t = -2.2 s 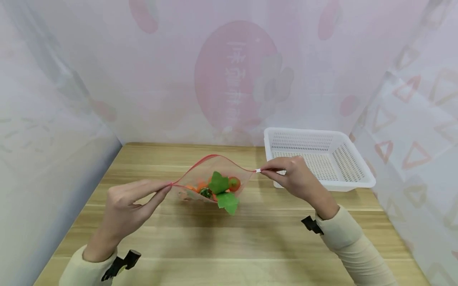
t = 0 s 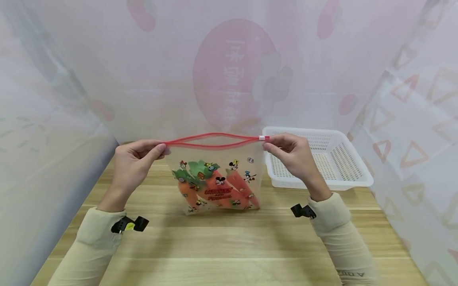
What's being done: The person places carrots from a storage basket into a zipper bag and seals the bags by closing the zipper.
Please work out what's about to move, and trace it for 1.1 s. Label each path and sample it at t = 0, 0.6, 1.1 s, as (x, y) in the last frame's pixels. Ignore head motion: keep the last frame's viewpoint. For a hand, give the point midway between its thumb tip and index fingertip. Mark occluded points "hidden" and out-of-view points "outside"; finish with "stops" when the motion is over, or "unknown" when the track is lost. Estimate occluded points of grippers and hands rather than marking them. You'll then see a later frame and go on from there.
left hand: (160, 146) (160, 134) (220, 136)

